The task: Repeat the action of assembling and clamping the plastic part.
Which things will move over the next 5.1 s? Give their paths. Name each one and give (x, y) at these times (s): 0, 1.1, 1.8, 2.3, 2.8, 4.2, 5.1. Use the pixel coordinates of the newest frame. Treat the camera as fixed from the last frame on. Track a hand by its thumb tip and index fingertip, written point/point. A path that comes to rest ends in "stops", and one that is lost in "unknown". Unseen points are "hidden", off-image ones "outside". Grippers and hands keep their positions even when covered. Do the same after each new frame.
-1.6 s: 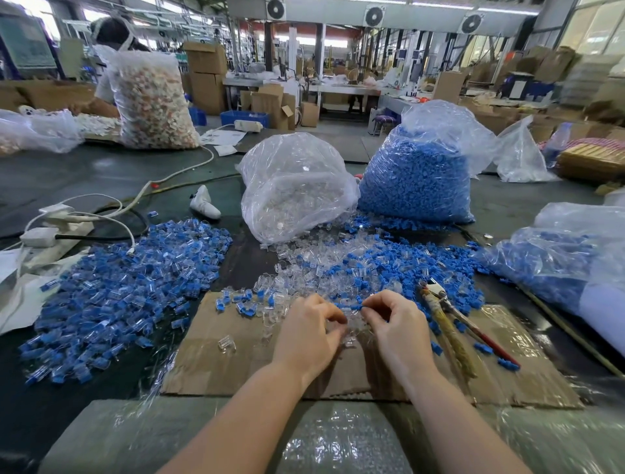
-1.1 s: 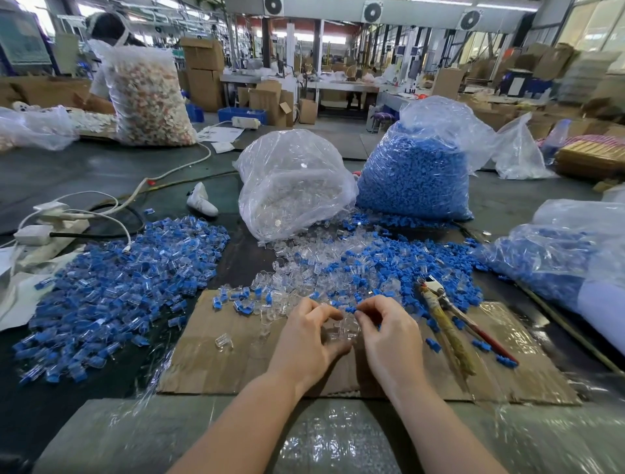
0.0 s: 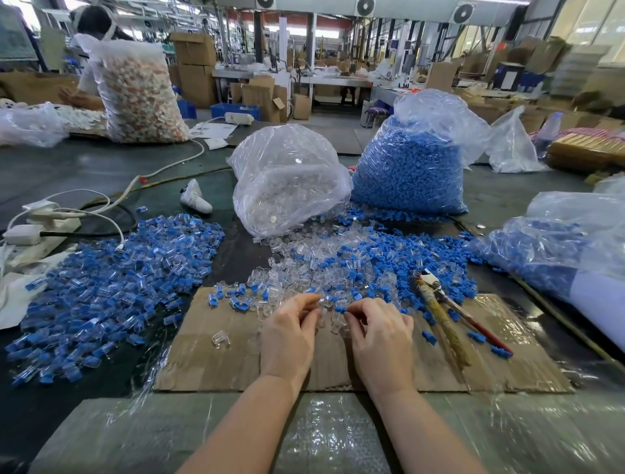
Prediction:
pliers with red and taped handles: (451, 316) (451, 316) (451, 316) (440, 303) (391, 298) (353, 327) (430, 313)
clear plastic housing: (321, 304) (329, 317) (329, 312) (325, 307) (321, 298) (313, 297) (288, 287)
small blue plastic insert: (341, 309) (336, 318) (333, 312) (331, 310) (325, 299) (316, 299) hidden
left hand: (320, 310)/(323, 292) (329, 319)/(334, 314) (330, 317)/(336, 308) (327, 311)/(332, 303) (322, 301)/(326, 294) (309, 296)/(310, 290) (284, 283)/(288, 275)
right hand: (346, 312)/(348, 316) (335, 322)/(342, 332) (334, 317)/(335, 315) (429, 318)/(450, 302) (385, 302)/(391, 305) (348, 337)/(349, 346) (412, 307)/(438, 293)

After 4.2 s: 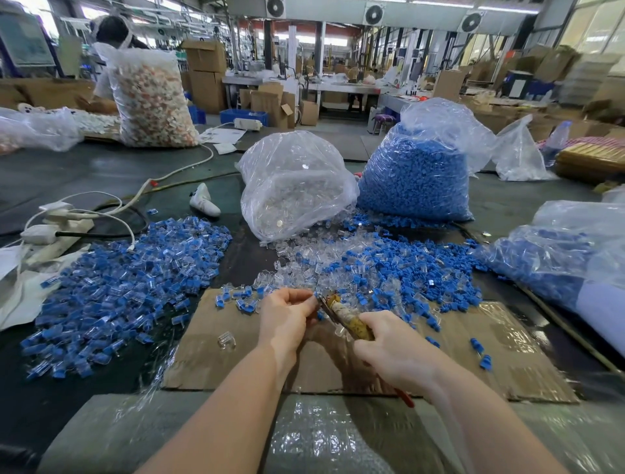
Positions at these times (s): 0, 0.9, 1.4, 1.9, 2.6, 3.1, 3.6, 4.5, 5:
pliers with red and taped handles: (356, 329) (433, 319) (443, 326) stops
clear plastic housing: (317, 300) (293, 290) hidden hidden hidden hidden hidden hidden hidden
left hand: (313, 299)/(314, 293) (289, 286)/(293, 278) (334, 328)/(318, 308) (322, 310)/(319, 301) (305, 304)/(311, 292) (324, 313)/(327, 309) (321, 309)/(327, 303) (325, 316)/(331, 306) (327, 315)/(332, 309)
right hand: (351, 340)/(352, 349) (415, 312)/(441, 300) (400, 293)/(403, 278) (347, 300)/(339, 299) (327, 299)/(315, 295) (342, 316)/(340, 317) (338, 312)/(339, 316) (330, 323)/(330, 308) (330, 322)/(337, 327)

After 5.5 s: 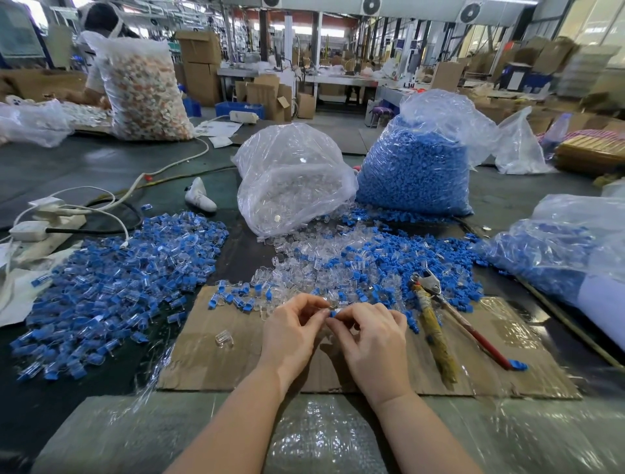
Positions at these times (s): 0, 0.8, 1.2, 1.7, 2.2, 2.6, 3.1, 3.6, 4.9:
pliers with red and taped handles: (446, 323) (427, 294) (354, 306) (351, 317) (350, 319) (350, 319) (352, 320) (352, 320) (355, 325)
clear plastic housing: (329, 310) (322, 297) (313, 283) stops
small blue plastic insert: (332, 314) (325, 300) (316, 285) stops
left hand: (327, 311)/(331, 305) (320, 297)/(324, 292) (309, 282)/(313, 280) (305, 284)/(309, 282) (302, 285)/(306, 283) (302, 285)/(305, 284) (303, 286)/(307, 286) (303, 282)/(305, 285) (307, 281)/(308, 284)
right hand: (328, 317)/(337, 323) (420, 302)/(442, 287) (354, 326)/(361, 331) (347, 320)/(348, 331) (348, 335)/(342, 338) (351, 335)/(349, 334) (349, 331)/(339, 333) (350, 330)/(342, 332) (351, 333)/(352, 339)

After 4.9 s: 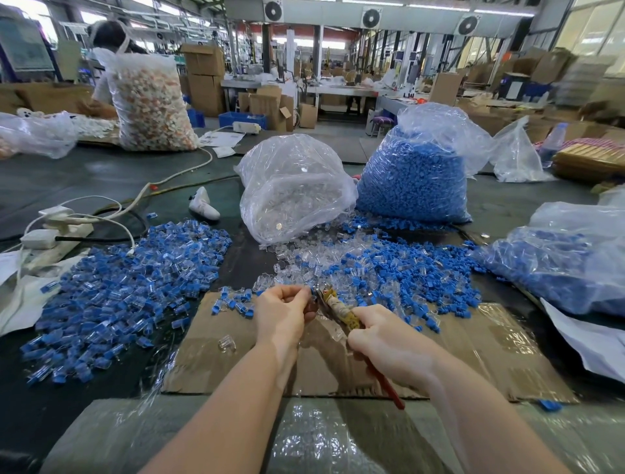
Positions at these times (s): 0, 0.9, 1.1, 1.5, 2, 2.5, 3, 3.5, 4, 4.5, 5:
pliers with red and taped handles: (352, 326) (439, 310) (438, 313) (450, 325) (450, 325) (450, 325) (450, 325) (450, 325) (450, 325) (450, 325) (446, 319)
clear plastic housing: hidden hidden hidden (295, 318) (318, 307) (330, 314) stops
small blue plastic insert: hidden hidden hidden hidden (380, 303) (342, 317) (339, 321) (338, 325) (336, 323) stops
left hand: (307, 287)/(308, 290) (255, 313)/(237, 301) (242, 324)/(244, 307) (306, 313)/(309, 300) (323, 323)/(322, 296) (327, 319)/(332, 317) (332, 322)/(334, 318) (332, 322)/(336, 320) (328, 319)/(333, 316) stops
right hand: (349, 337)/(350, 342) (429, 312)/(444, 304) (427, 314)/(446, 310) (410, 311)/(417, 308) (380, 303)/(377, 300) (348, 321)/(345, 314) (345, 323)/(345, 318) (342, 323)/(342, 322) (338, 329)/(333, 316) (337, 333)/(333, 321) (413, 301)/(440, 287)

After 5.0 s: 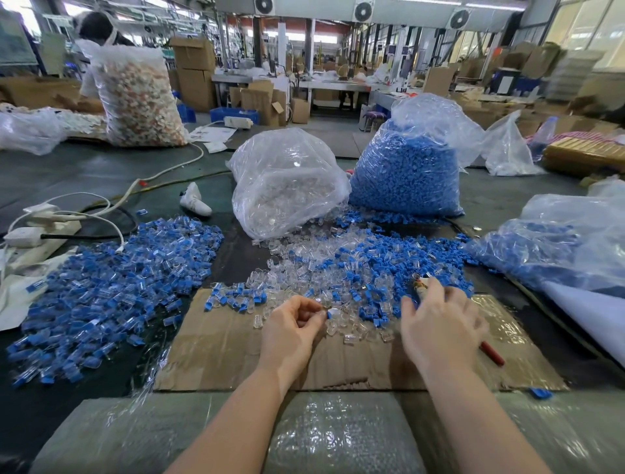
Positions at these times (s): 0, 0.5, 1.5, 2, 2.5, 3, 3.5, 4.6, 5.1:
pliers with red and taped handles: (439, 311) (431, 304) (349, 318) (348, 320) (350, 318) (414, 296) (430, 304) (441, 316) (441, 316)
clear plastic housing: (324, 312) (321, 306) (310, 289) (310, 290) (310, 290) (233, 291) hidden hidden hidden
small blue plastic insert: (328, 315) (324, 309) (314, 290) (313, 292) (313, 292) (237, 288) hidden hidden hidden
left hand: (324, 314)/(325, 311) (320, 309)/(320, 305) (307, 288)/(308, 289) (304, 290)/(306, 291) (303, 288)/(305, 288) (226, 291)/(228, 285) (311, 300)/(314, 290) (337, 315)/(340, 308) (326, 304)/(331, 296)
right hand: (406, 294)/(433, 279) (430, 309)/(447, 309) (348, 330)/(353, 334) (345, 332)/(348, 339) (345, 336)/(331, 326) (400, 305)/(422, 280) (419, 303)/(444, 293) (412, 300)/(399, 300) (357, 307)/(354, 303)

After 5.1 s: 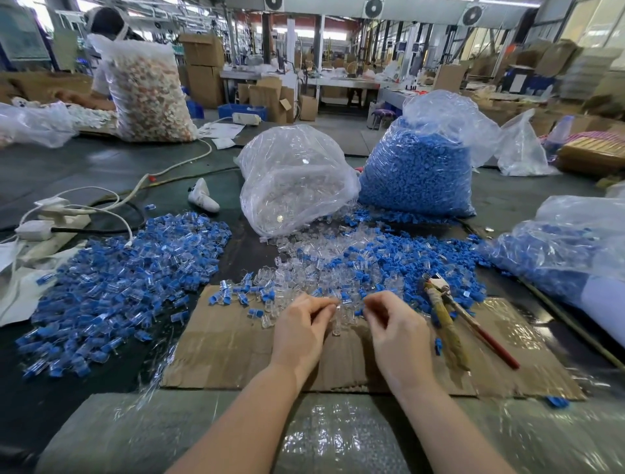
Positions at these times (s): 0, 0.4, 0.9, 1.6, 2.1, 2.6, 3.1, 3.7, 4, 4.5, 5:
pliers with red and taped handles: (457, 321) (457, 321) (457, 321) (457, 321) (457, 321) (443, 308) (394, 294) (358, 311) (358, 313) (361, 309) (442, 300)
clear plastic housing: (336, 304) (334, 309) (335, 310) (339, 310) (341, 311) (336, 311) (331, 287) (315, 280) (316, 281) (317, 274) (232, 282)
small blue plastic insert: (359, 312) (353, 315) (343, 314) (342, 318) (342, 318) (340, 314) (334, 289) (318, 281) (319, 282) (320, 276) (235, 285)
left hand: (335, 304)/(339, 296) (330, 313)/(336, 308) (335, 316)/(339, 312) (337, 315)/(342, 311) (339, 317)/(343, 312) (336, 315)/(339, 309) (330, 289)/(330, 285) (312, 280)/(313, 279) (312, 282)/(313, 281) (312, 275)/(313, 274) (218, 283)/(225, 278)
right hand: (366, 309)/(363, 304) (360, 315)/(356, 308) (348, 318)/(352, 326) (338, 325)/(339, 308) (341, 323)/(344, 309) (435, 320)/(459, 312) (387, 301)/(389, 305) (357, 324)/(352, 325) (356, 325)/(354, 325) (356, 324)/(354, 327) (427, 306)/(449, 296)

